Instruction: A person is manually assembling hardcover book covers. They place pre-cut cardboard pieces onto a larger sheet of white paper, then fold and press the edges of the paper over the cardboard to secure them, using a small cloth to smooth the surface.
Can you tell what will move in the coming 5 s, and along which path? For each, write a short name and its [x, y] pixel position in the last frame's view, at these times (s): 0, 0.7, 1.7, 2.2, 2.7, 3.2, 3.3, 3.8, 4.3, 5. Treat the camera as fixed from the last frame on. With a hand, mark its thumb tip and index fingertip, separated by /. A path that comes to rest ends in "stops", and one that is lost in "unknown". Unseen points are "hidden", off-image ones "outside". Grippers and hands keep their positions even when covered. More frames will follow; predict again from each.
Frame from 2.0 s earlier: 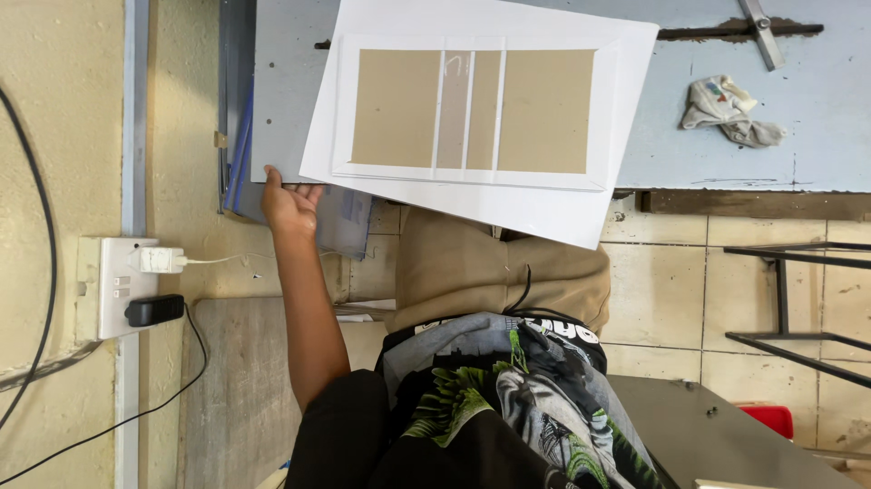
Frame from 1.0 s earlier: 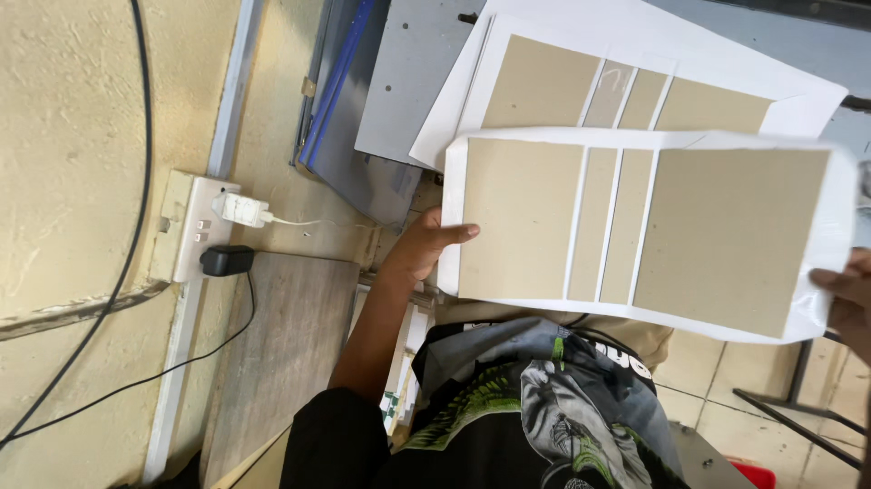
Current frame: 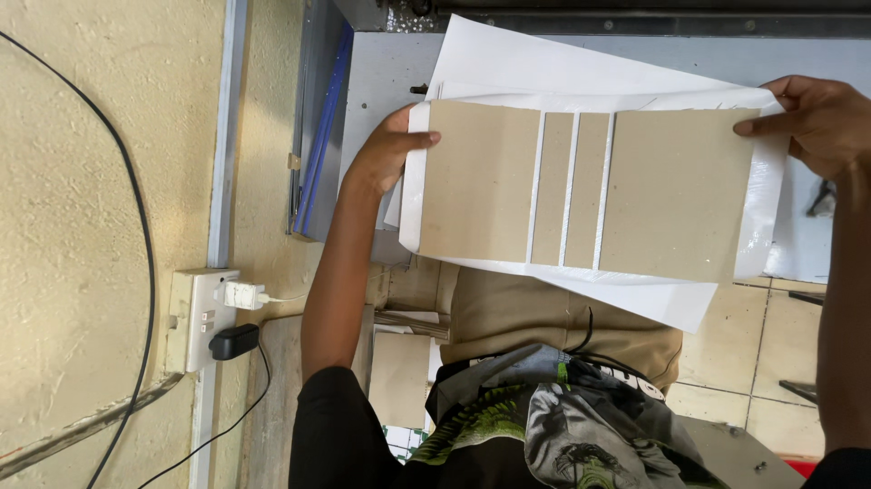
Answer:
small crumpled white cloth: [822, 200] [822, 200] [822, 200] [822, 200] [822, 200] [656, 116] [697, 127] [694, 126] [727, 132] [687, 129]
left hand: [440, 137]/[447, 110] [461, 115]/[462, 103] [473, 122]/[470, 108] [678, 145]/[688, 114] [667, 155]/[674, 124] [652, 148]/[663, 139] [645, 146]/[655, 152] [643, 159]/[634, 110] [637, 147]/[626, 124] [590, 154]/[579, 111]
right hand: [738, 130]/[748, 102] [706, 178]/[731, 141] [709, 158]/[710, 147] [706, 156]/[714, 129] [735, 184]/[753, 151] [673, 123]/[658, 116] [700, 134]/[702, 125] [688, 135]/[709, 125] [738, 140]/[730, 135] [693, 132]/[688, 127]

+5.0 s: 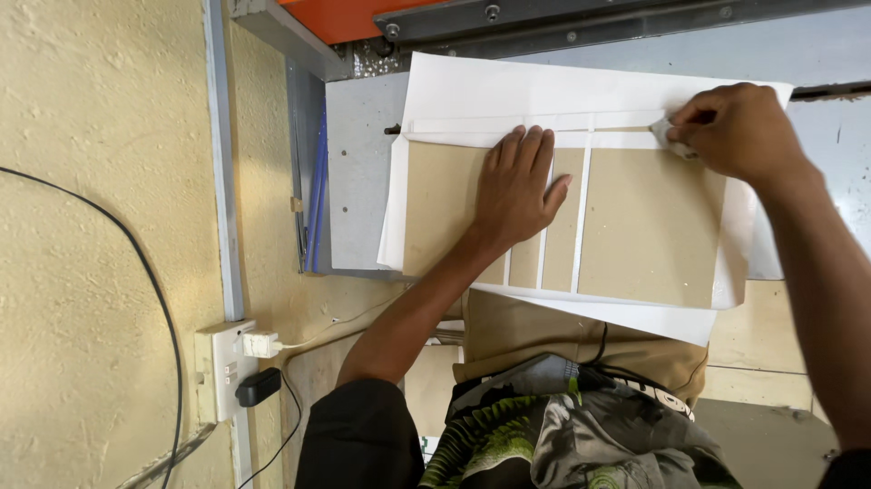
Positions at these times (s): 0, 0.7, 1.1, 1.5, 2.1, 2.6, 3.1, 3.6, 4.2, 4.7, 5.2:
book cover of brown cardboard panels on white paper: [562, 216] [562, 217] [572, 222] [571, 228] [578, 229] [574, 231] [579, 235] [571, 228] [567, 230] stops
small crumpled white cloth: [670, 134] [663, 145] [669, 148] [667, 150] [663, 153] [666, 149] [669, 148] [682, 156] [571, 137] [668, 129] [653, 208]
left hand: [567, 176]/[549, 135] [550, 172]/[520, 134] [522, 186]/[512, 141] [417, 199]/[406, 181] [514, 202]/[518, 160] [536, 192]/[535, 163] [564, 196]/[545, 170] [553, 182]/[544, 145] [527, 182]/[537, 168] [527, 183]/[496, 146] [494, 159]/[493, 168]
right hand: [679, 134]/[673, 130] [676, 136]/[681, 134] [694, 139]/[692, 142] [691, 138]/[692, 137] [687, 138]/[690, 139] [684, 139]/[690, 140] [681, 143]/[689, 142] [690, 150]/[698, 153] [579, 137]/[583, 139] [689, 142]/[673, 135] [666, 221]/[662, 213]

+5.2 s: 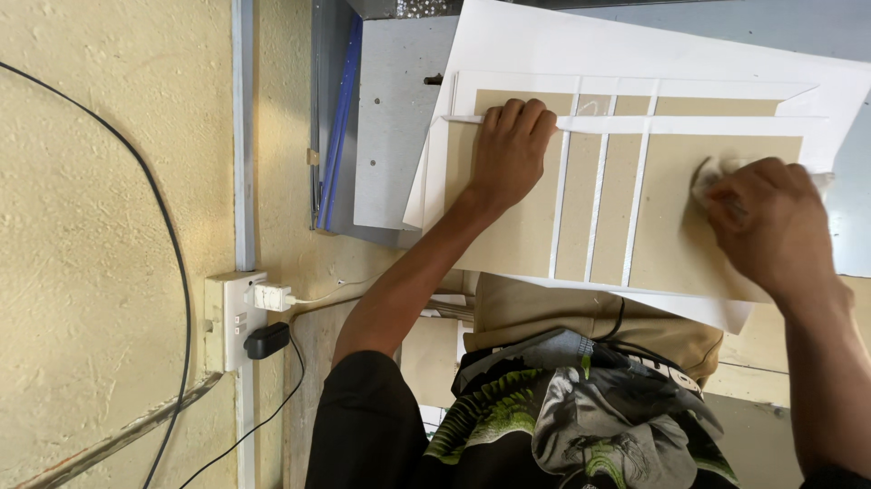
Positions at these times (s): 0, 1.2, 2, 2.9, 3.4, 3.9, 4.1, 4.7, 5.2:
small crumpled white cloth: [728, 179] [784, 243] [784, 243] [768, 143] [677, 101] [701, 101] [702, 102] [702, 102] [709, 105]
left hand: [544, 120]/[543, 129] [589, 129]/[587, 105] [587, 141]/[587, 108] [582, 152]/[603, 118] [587, 151]/[575, 103] [553, 129]/[553, 119] [533, 126]/[546, 124] [456, 126]/[482, 120] [525, 126]/[545, 127]
right hand: [719, 200]/[716, 192] [624, 118]/[619, 96] [613, 141]/[620, 111] [778, 170]/[793, 134] [694, 123]/[677, 115] [721, 128]/[708, 109] stops

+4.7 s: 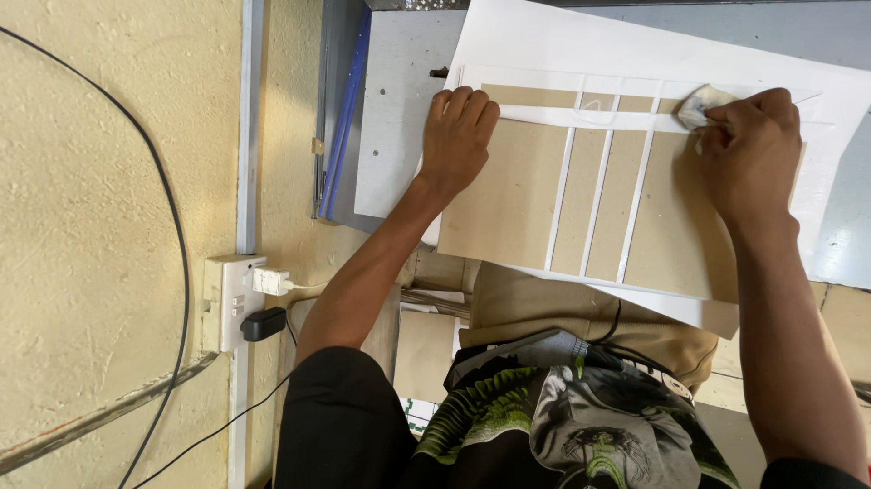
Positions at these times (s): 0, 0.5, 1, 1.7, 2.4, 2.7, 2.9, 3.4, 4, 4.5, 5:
book cover of brown cardboard panels on white paper: [611, 198] [614, 201] [609, 197] [606, 192] [604, 194] [600, 192] [599, 192] [598, 185] [598, 188] [620, 195] [614, 194]
small crumpled white cloth: [702, 107] [707, 110] [652, 102] [639, 96] [522, 99] [533, 99] [530, 101] [520, 111] [509, 106] outside outside
left hand: [460, 119]/[486, 115] [528, 124]/[548, 125] [560, 151]/[569, 119] [541, 153]/[503, 104] [525, 155]/[509, 112] [522, 150]/[496, 109] [510, 152]/[493, 131] [472, 161]/[485, 156] [472, 167]/[484, 166] [493, 182]/[504, 163] [503, 263]/[498, 273]
right hand: [729, 134]/[715, 119] [727, 135]/[712, 116] [669, 125]/[662, 108] [666, 131]/[661, 133] [547, 125]/[529, 123] [568, 113]/[557, 111] [567, 115]/[552, 120] [550, 131]/[549, 129] [528, 115]/[523, 118] outside [653, 99]/[687, 123]

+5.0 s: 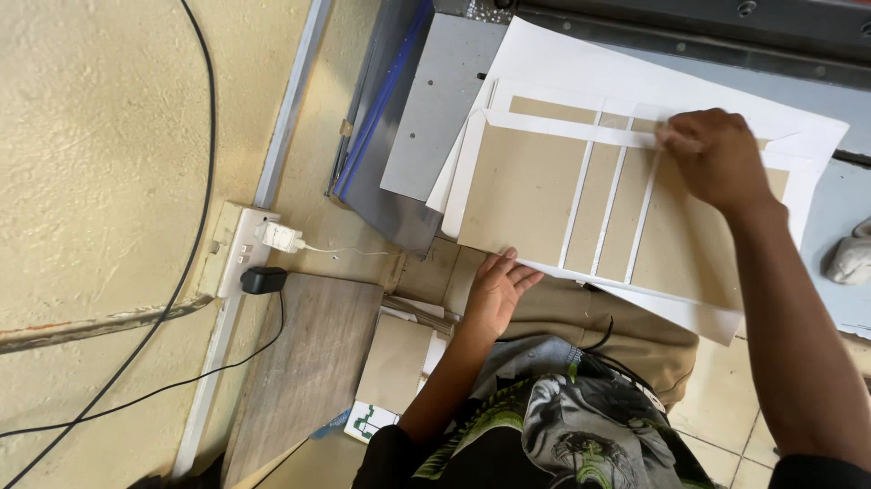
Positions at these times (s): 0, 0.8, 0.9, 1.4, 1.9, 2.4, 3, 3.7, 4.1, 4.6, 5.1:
book cover of brown cardboard panels on white paper: [623, 206] [635, 235] [639, 240] [623, 174] [592, 209] [603, 210] stops
small crumpled white cloth: [852, 255] [852, 255] [852, 255] [852, 255] [852, 255] [852, 255] [852, 255] [852, 255] [852, 255] [852, 255] [777, 149]
left hand: [512, 257]/[505, 266] [508, 278]/[488, 289] [502, 273]/[486, 287] [470, 129]/[454, 126] [661, 157]/[676, 154] [630, 153]/[616, 131] [513, 105]/[515, 83] [604, 151]/[606, 127] [645, 153]/[659, 153] [706, 193]/[734, 172] [685, 203]/[707, 196]
right hand: [668, 131]/[694, 155] [699, 206]/[711, 181] [711, 213]/[729, 190] [717, 260]/[754, 269] [566, 305]/[547, 295] [710, 188]/[753, 174] [732, 197]/[759, 179] [726, 206]/[759, 186] [725, 211]/[753, 183] [745, 220]/[742, 197] [719, 189]/[721, 164]

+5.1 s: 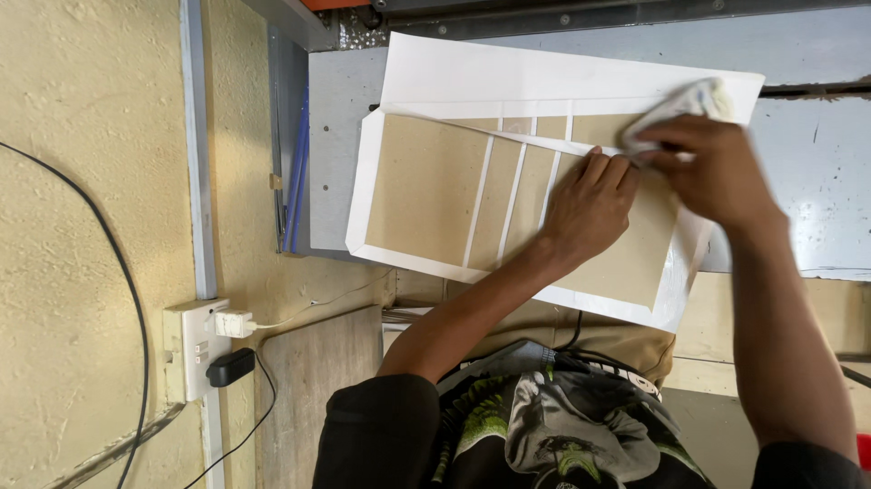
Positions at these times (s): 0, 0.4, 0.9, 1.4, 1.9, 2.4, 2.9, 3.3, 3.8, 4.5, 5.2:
book cover of brown cardboard panels on white paper: [524, 211] [525, 207] [524, 211] [521, 209] [524, 214] [524, 213] [529, 211] [568, 212] stops
small crumpled white cloth: [683, 111] [727, 96] [698, 96] [711, 107] [751, 106] hidden hidden hidden [674, 102] [672, 103] [678, 118]
left hand: [608, 188]/[627, 176] [613, 174]/[623, 177] [596, 180]/[582, 162] [555, 173]/[569, 172] [543, 183]/[560, 188] [537, 185]/[556, 188] [561, 165]/[567, 116] [570, 168]/[569, 147] [561, 171]/[563, 162] [560, 168]/[567, 133] [529, 167]/[505, 125]
right hand: [641, 161]/[635, 135] [670, 147]/[652, 152] [629, 152]/[626, 145] [644, 161]/[635, 154] [683, 158]/[674, 157] [687, 153]/[665, 140] [633, 163]/[659, 169] [675, 156]/[703, 164] [594, 146]/[592, 108] [599, 137]/[600, 125] [623, 144]/[595, 135]

